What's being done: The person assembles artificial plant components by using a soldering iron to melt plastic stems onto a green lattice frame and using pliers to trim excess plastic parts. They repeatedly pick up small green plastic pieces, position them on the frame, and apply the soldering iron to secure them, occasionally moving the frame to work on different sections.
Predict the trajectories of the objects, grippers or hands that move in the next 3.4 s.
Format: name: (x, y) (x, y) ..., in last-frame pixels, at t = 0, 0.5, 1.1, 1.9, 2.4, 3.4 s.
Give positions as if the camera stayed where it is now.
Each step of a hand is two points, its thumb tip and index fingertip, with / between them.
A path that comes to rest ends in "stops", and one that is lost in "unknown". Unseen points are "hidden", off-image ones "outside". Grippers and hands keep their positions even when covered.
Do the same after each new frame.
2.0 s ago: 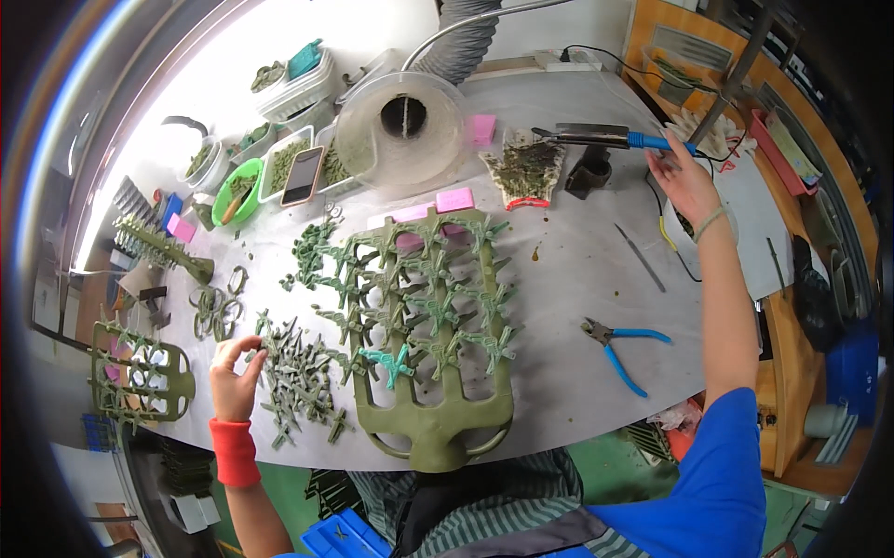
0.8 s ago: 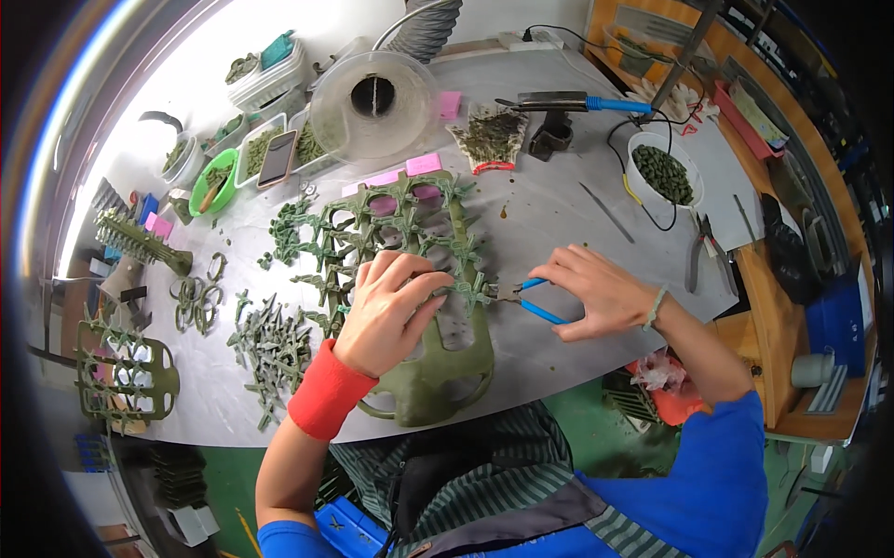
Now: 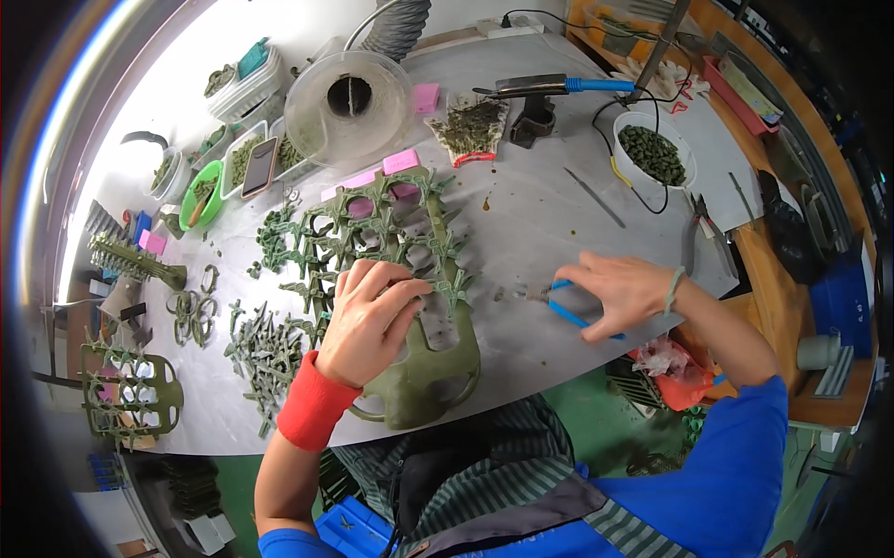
blue-handled cutting pliers: (556, 299) (515, 293) (509, 294) (540, 277) (511, 268) (491, 252)
teal-green cross-shaped plastic piece: (453, 287) (454, 288) (458, 292) (269, 250) hidden hidden
left hand: (413, 308)/(427, 291) (422, 302)/(436, 278) (432, 300)/(442, 279) (248, 273)/(243, 266) (297, 276)/(292, 242) (425, 259)/(435, 239)
right hand: (593, 336)/(572, 280) (553, 337)/(528, 268) (545, 319)/(526, 274) (579, 308)/(558, 264) (539, 300)/(535, 248) (523, 285)/(515, 236)

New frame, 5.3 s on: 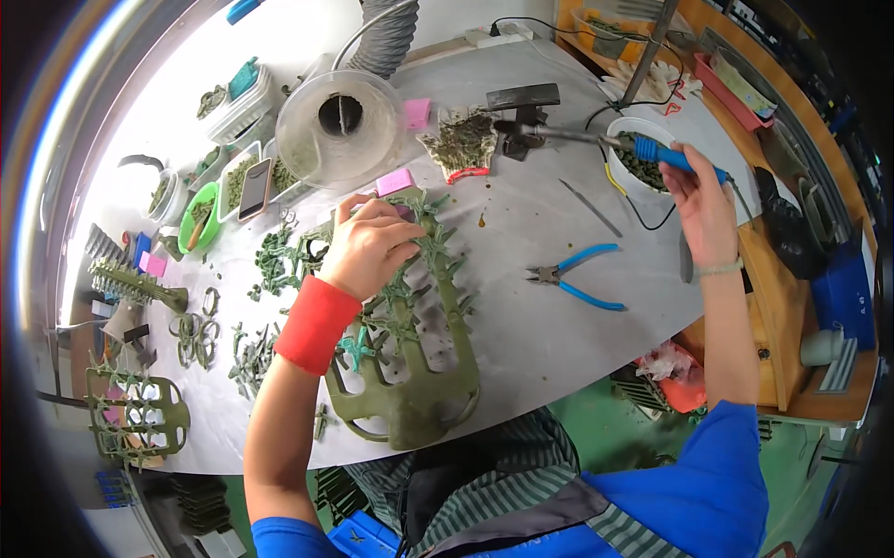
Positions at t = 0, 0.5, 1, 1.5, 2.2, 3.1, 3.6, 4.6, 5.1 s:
blue-handled soldering iron: (622, 144) (578, 231) (554, 229) (571, 230) (605, 252) (589, 277) (574, 268) (615, 276) (620, 286)
left hand: (414, 253)/(420, 235) (405, 248)/(413, 230) (409, 248)/(417, 230) (408, 248)/(419, 231) (267, 331)/(266, 324) (411, 293)/(416, 274) (419, 290)/(430, 273) (311, 272)/(308, 256) (286, 404)/(288, 391)
right hand: (691, 148)/(674, 142) (656, 215)/(637, 218) (628, 209)/(610, 211) (646, 209)/(627, 211) (693, 227)/(680, 228) (673, 245)/(657, 246) (644, 237)/(627, 239) (701, 246)/(686, 243) (713, 249)/(698, 246)

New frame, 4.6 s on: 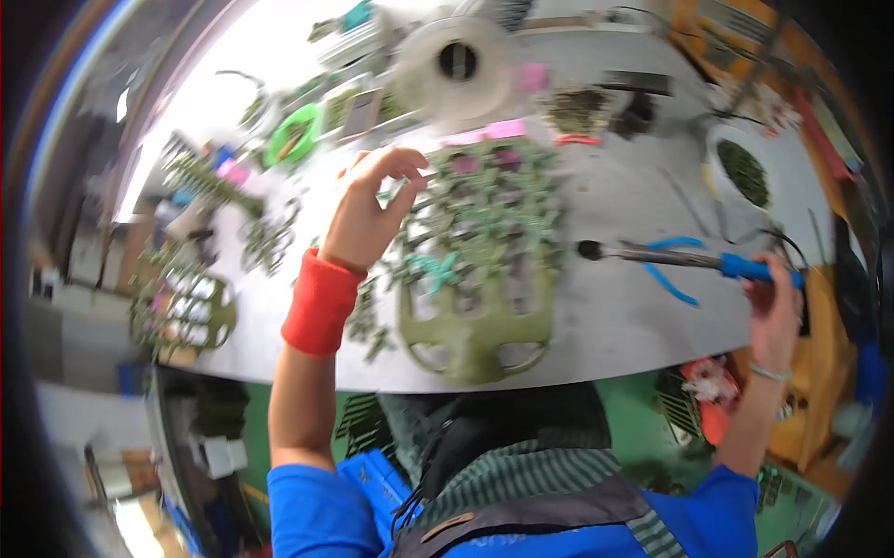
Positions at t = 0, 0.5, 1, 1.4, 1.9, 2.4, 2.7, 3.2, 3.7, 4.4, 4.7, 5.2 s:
green lattice frame: (479, 254) (479, 254) (479, 254) (479, 254) (479, 254) (479, 254) (479, 254) (479, 254) (476, 253) (471, 252) (463, 249) (462, 269)
blue-handled soldering iron: (701, 261) (706, 271) (711, 280) (695, 291) (672, 283) (669, 280) (713, 262) (689, 89) (662, 88) stops
green cross-shaped plastic piece: hidden hidden (325, 293) (517, 269) (531, 262) (529, 262) (533, 260) (537, 263) (550, 257) hidden hidden hidden
left hand: (415, 187)/(416, 172) (344, 321)/(349, 309) (328, 299)/(321, 289) (496, 284)/(506, 262) (513, 274)/(525, 258) (510, 273)/(522, 260) (513, 274)/(528, 255) (344, 338)/(340, 319) (435, 353)/(438, 314) (538, 439)/(497, 382) (553, 418)/(532, 374) (506, 416)/(496, 377)
right hand: (777, 262)/(764, 257) (787, 270)/(774, 264) (790, 278)/(778, 275) (776, 283)/(761, 281) (742, 272)/(727, 271) (739, 268)/(724, 265) (780, 259)/(766, 254) (740, 100)/(729, 101) (715, 103)/(708, 111) (493, 459)/(501, 389) (537, 399)/(535, 366) (571, 346)/(547, 329)

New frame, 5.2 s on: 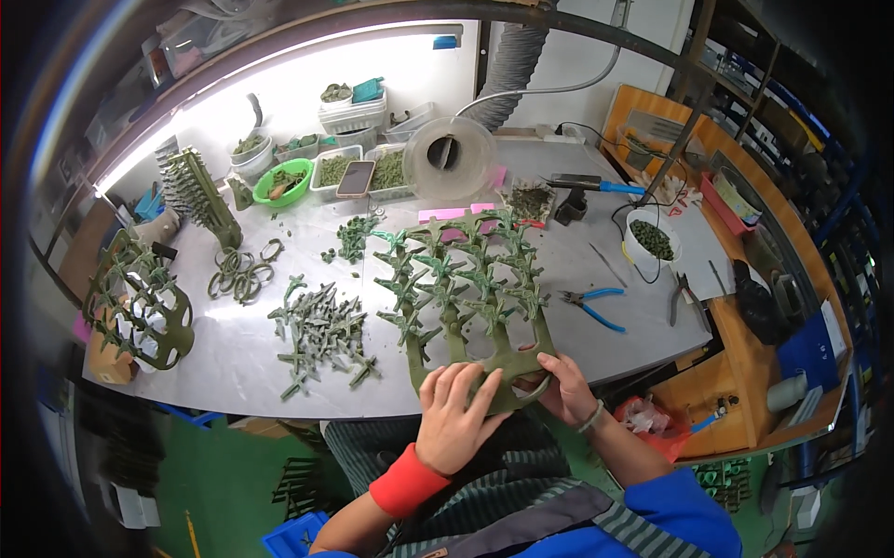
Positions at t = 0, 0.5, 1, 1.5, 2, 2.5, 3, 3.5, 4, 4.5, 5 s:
blue-handled cutting pliers: (591, 304) (591, 304) (591, 304) (591, 304) (591, 305) (518, 343) (489, 336) (480, 333) (513, 315) (612, 305) (611, 302)
left hand: (502, 413)/(498, 372) (480, 386)/(495, 348) (480, 386)/(495, 349) (461, 381)/(448, 357) (440, 376)/(444, 359) (446, 370)/(453, 355) (458, 366)/(462, 353) (461, 365)/(463, 350) (455, 367)/(461, 351) (350, 347)/(348, 344) (331, 332)/(332, 315)
right hand: (543, 355)/(522, 349) (538, 336)/(518, 332) (539, 336)/(517, 334) (565, 331)/(578, 312) (606, 330)/(604, 293) (538, 382)/(541, 344) (487, 365)/(523, 326) (480, 358)/(511, 324) (524, 341)/(536, 309) (613, 307)/(626, 286) (641, 190)/(634, 208)

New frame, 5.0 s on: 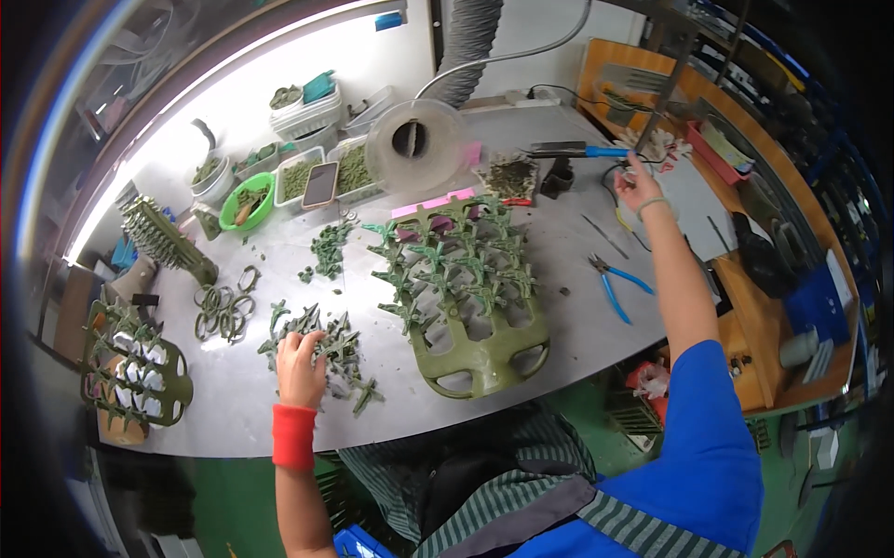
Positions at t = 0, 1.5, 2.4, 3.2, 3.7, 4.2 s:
blue-handled soldering iron: (581, 151) (587, 141) (665, 273) (582, 338) (563, 332) (565, 330)
green cross-shaped plastic piece: hidden (321, 351) (456, 318) (451, 313) stops
left hand: (324, 358)/(320, 341) (322, 359)/(320, 346) (439, 324)/(446, 308) (435, 316)/(443, 302) stops
right hand: (630, 151)/(624, 169) (632, 146)/(625, 141) (734, 295)/(723, 285) (643, 339)/(628, 334) (620, 336)/(604, 330) (619, 334)/(604, 328)

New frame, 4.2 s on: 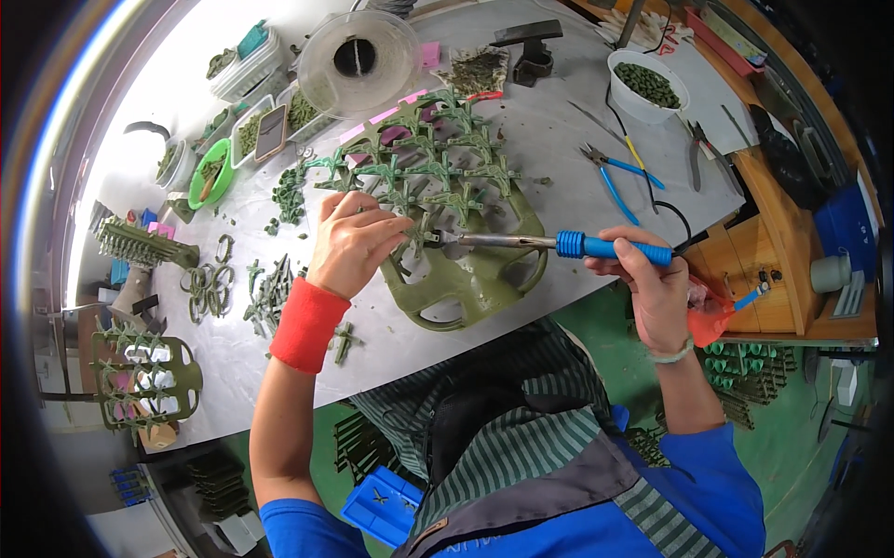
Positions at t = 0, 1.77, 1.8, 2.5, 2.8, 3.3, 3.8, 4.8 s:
green lattice frame: (439, 206) (433, 218) (433, 218) (596, 222) (806, 387) (679, 422) (631, 429) (627, 436)
blue-handled soldering iron: (548, 243) (555, 30) stops
green cross-shaped plastic piece: (418, 233) (418, 258) (416, 259) hidden hidden hidden hidden hidden
left hand: (403, 242)/(407, 223) (422, 340)/(415, 307) (419, 343)/(413, 310) (471, 347)/(484, 307) (601, 314)/(621, 278) (561, 317)/(576, 313) (549, 338)/(558, 335) (545, 371)/(556, 370)
right hand: (623, 243)/(604, 236) (586, 32)/(589, 44) (583, 34)/(587, 47) (733, 155)/(736, 137) unknown

